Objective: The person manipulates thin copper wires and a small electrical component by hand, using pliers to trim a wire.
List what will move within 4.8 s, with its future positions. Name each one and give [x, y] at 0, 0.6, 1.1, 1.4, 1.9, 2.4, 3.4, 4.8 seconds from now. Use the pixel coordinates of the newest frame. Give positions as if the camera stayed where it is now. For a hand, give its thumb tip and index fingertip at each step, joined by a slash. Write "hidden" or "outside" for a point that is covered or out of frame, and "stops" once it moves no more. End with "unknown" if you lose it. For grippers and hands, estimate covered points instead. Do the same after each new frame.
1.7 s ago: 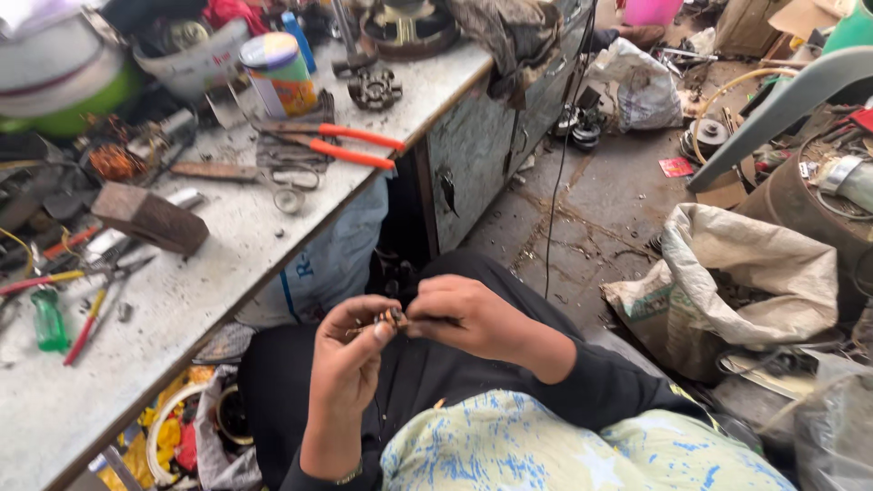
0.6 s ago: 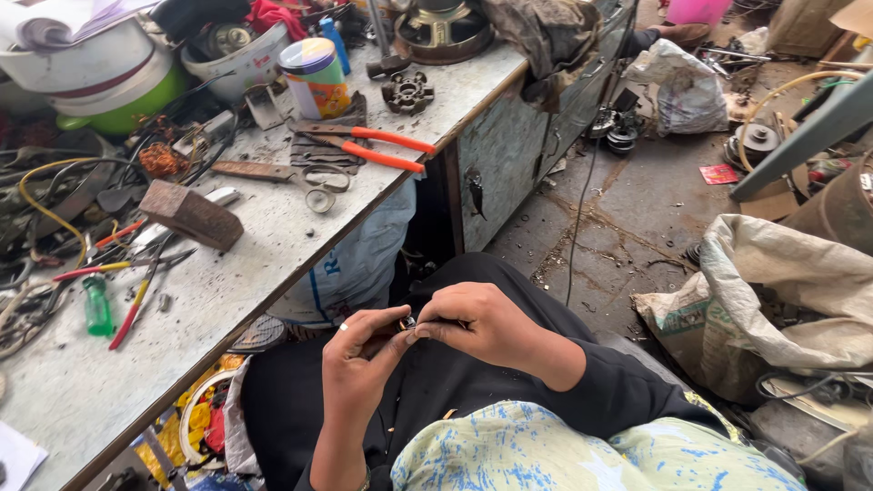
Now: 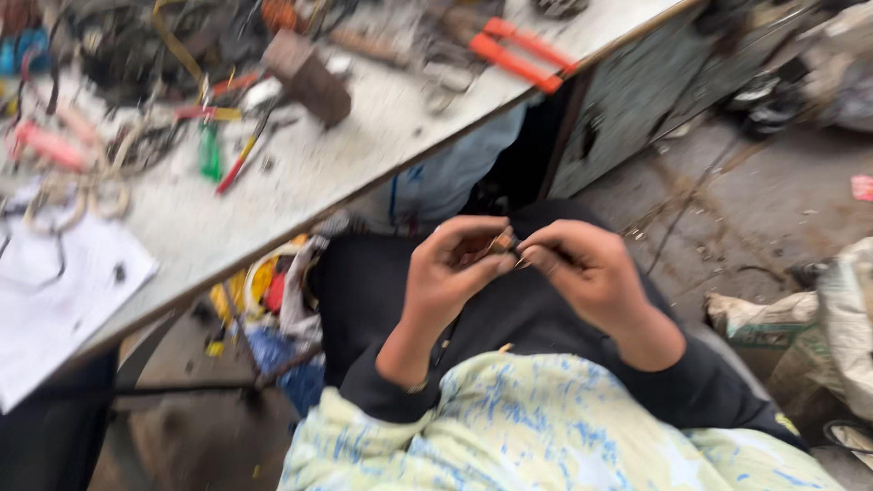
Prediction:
small copper-wound coil component: [505, 243] [519, 247] [484, 225] [516, 248] [464, 216] [486, 233] [533, 251] [526, 248]
thin copper wire: [522, 261] [536, 263] [503, 265] [548, 227] [509, 238] [540, 212] [583, 230] [578, 217]
left hand: [506, 262]/[501, 226] [520, 259]/[521, 232] [471, 225]/[486, 211] [506, 254]/[521, 234] [459, 226]/[463, 202] [468, 235]/[488, 222] [523, 250]/[533, 237] [523, 252]/[534, 235]
right hand: [530, 257]/[529, 249] [546, 253]/[544, 248] [506, 266]/[511, 259] [560, 214]/[565, 212] [527, 253]/[529, 248] [581, 195]/[586, 196] [574, 228]/[595, 159] [554, 244]/[599, 158]

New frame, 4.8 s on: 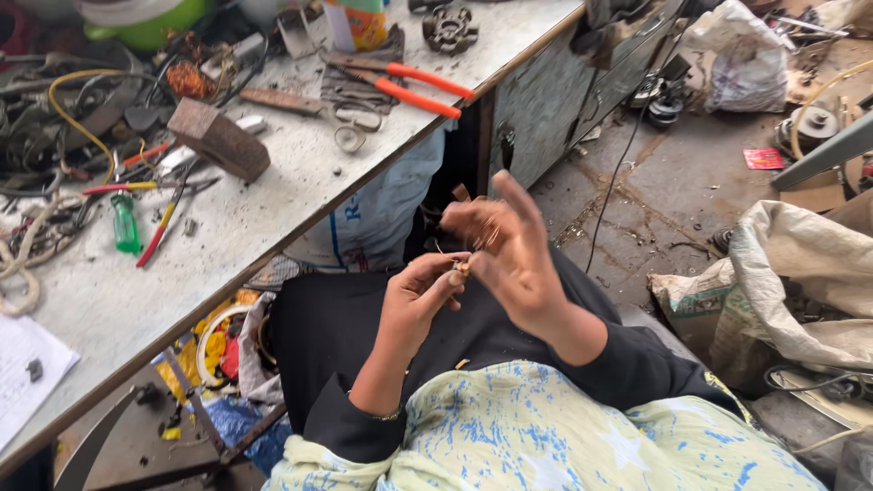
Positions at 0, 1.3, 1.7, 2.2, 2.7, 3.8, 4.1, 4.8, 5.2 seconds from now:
small copper-wound coil component: [460, 269] [370, 301] [355, 320] [300, 365] [106, 477] [226, 388] [303, 370] [273, 368] [299, 368]
thin copper wire: [487, 235] [424, 262] [374, 278] [355, 313] [376, 213] [275, 383] [277, 384] [282, 385] [313, 347]
left hand: [457, 273]/[465, 255] [360, 304]/[365, 285] [353, 310]/[365, 300] [279, 376]/[302, 347] [243, 417]/[243, 385] [223, 394]/[223, 367] [296, 382]/[293, 357] [270, 372]/[275, 350] [294, 378]/[301, 353]
right hand: [471, 263]/[495, 179] [419, 335]/[401, 234] [376, 347]/[350, 262] [355, 354]/[318, 300] [366, 209]/[352, 184] [302, 400]/[308, 382] [288, 357]/[282, 348] [301, 408]/[246, 352] [301, 307]/[274, 268]

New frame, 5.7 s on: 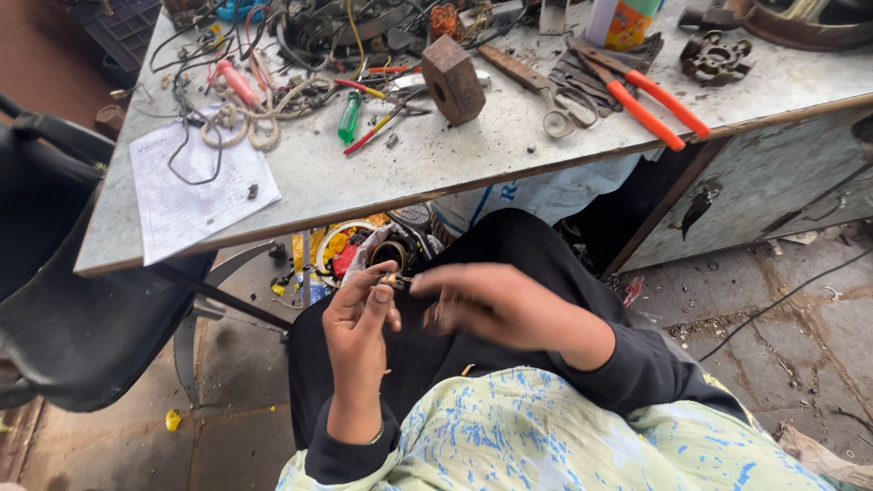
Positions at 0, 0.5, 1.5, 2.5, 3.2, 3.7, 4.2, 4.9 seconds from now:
small copper-wound coil component: [391, 280] [442, 292] [416, 284] [442, 284] [434, 297] [409, 282] [437, 285] [490, 278]
thin copper wire: [434, 311] [445, 316] [441, 280] [449, 276] [455, 291] [426, 289] [451, 266] [513, 284]
left hand: [388, 288]/[393, 267] [436, 291]/[450, 281] [410, 295]/[413, 273] [428, 289]/[442, 269] [427, 307]/[433, 285] [408, 294]/[409, 268] [439, 295]/[435, 272] [489, 284]/[496, 266]
right hand: [452, 316]/[423, 285] [452, 325]/[442, 271] [450, 285]/[425, 253] [464, 269]/[435, 259] [450, 299]/[434, 252] [425, 320]/[413, 247] [459, 272]/[444, 252] [510, 292]/[504, 272]

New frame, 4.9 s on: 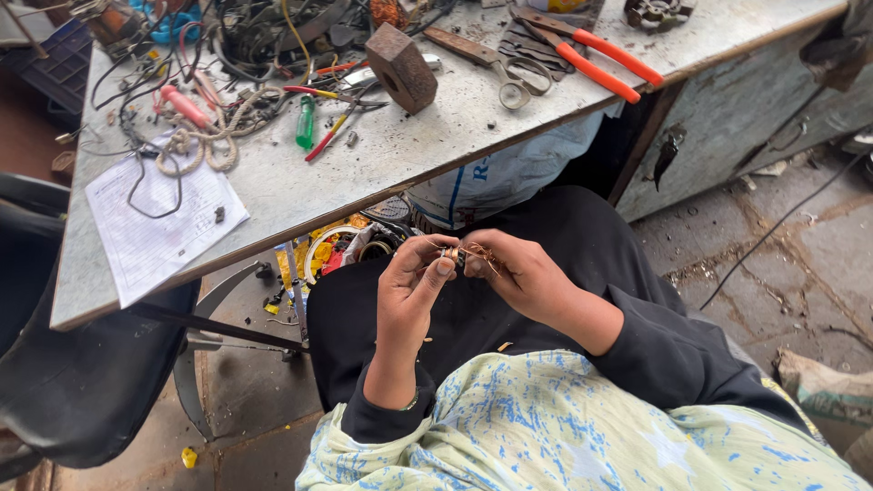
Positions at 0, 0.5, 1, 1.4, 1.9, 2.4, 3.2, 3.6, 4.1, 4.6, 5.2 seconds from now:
small copper-wound coil component: [453, 255] [504, 251] [488, 239] [508, 246] [477, 274] [386, 296] [331, 287] [319, 292] [420, 297] [496, 262] [468, 264]
thin copper wire: [479, 256] [534, 254] [530, 253] [576, 249] [570, 225] [515, 223] [425, 220] [450, 275] [469, 254] [549, 283] [497, 264]
left hand: [453, 262]/[457, 242] [498, 259]/[505, 236] [491, 247]/[498, 228] [508, 254]/[509, 237] [474, 279]/[476, 264] [380, 302]/[377, 279] [328, 295]/[328, 277] [308, 304]/[311, 281] [408, 301]/[416, 278] [494, 271]/[495, 253] [465, 270]/[465, 256]
right hand: [477, 265]/[467, 246] [525, 275]/[522, 249] [553, 267]/[559, 274] [563, 251]/[548, 241] [619, 185]/[550, 219] [405, 292]/[391, 283] [411, 221]/[391, 218] [461, 288]/[432, 297] [482, 280]/[478, 241] [565, 267]/[567, 263] [512, 242]/[500, 246]

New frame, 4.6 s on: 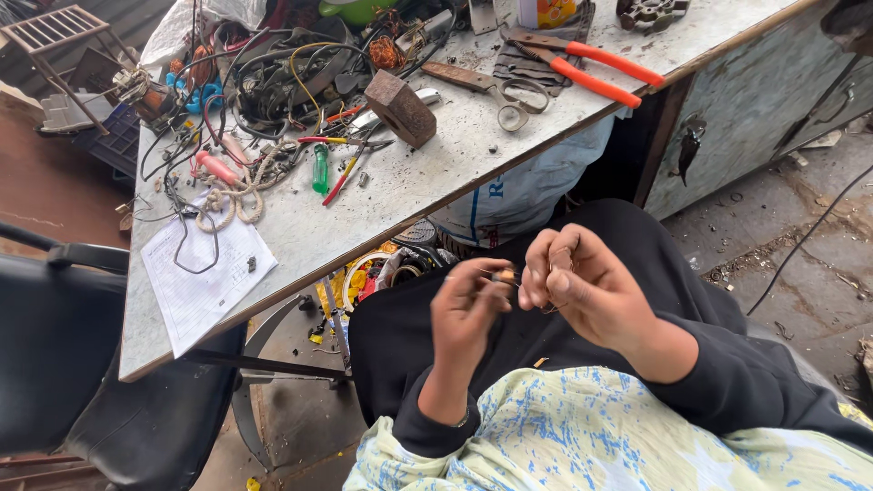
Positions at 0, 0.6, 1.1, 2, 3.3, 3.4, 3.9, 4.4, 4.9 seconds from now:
small copper-wound coil component: [505, 276] [479, 280] [451, 302] [385, 310] [542, 279] [519, 251] [562, 248] [559, 275] [607, 239]
thin copper wire: [548, 293] [500, 279] [465, 269] [402, 311] [529, 265] [540, 261] [626, 256] [578, 268] [657, 266]
left hand: [503, 285]/[504, 267] [476, 286]/[476, 273] [445, 307]/[444, 293] [391, 308]/[378, 299] [527, 279]/[535, 265] [517, 258]/[524, 244] [562, 257]/[563, 240] [555, 284]/[559, 262] [595, 239]/[612, 222]
right hand: [561, 277]/[565, 272] [512, 257]/[501, 262] [499, 196]/[495, 199] [417, 322]/[411, 313] [569, 254]/[562, 258] [567, 268]/[562, 273] [691, 222]/[678, 232] [591, 264]/[597, 257] [668, 281]/[677, 281]

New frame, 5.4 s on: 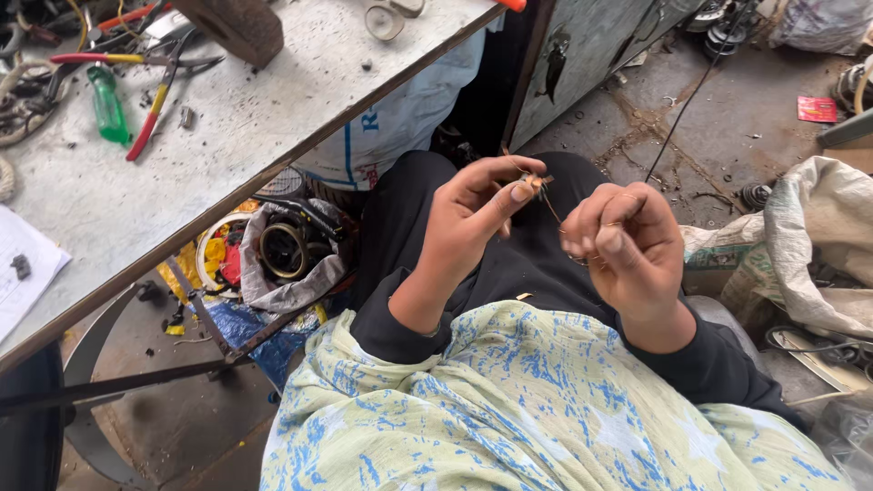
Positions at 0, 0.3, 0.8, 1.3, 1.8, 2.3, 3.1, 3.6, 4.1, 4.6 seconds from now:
small copper-wound coil component: [532, 184] [555, 220] [551, 227] [518, 183] [503, 183] [503, 185] [520, 257] [515, 223] [482, 206] [480, 277]
thin copper wire: [573, 240] [665, 209] [621, 191] [538, 206] [523, 217] [535, 207] [554, 228] [557, 268] [519, 248] [500, 246]
left hand: [524, 187]/[535, 169] [552, 226]/[558, 202] [544, 229]/[554, 208] [519, 192]/[517, 161] [490, 184]/[508, 160] [488, 187]/[505, 164] [510, 266]/[524, 238] [510, 234]/[517, 204] [482, 216]/[475, 189] [475, 290]/[481, 260]
right hand: [619, 228]/[611, 227] [729, 154]/[696, 185] [664, 163]/[672, 173] [543, 228]/[545, 215] [552, 250]/[552, 243] [565, 235]/[566, 222] [560, 223]/[568, 220] [583, 287]/[579, 273] [574, 262]/[568, 257] [492, 240]/[490, 227]

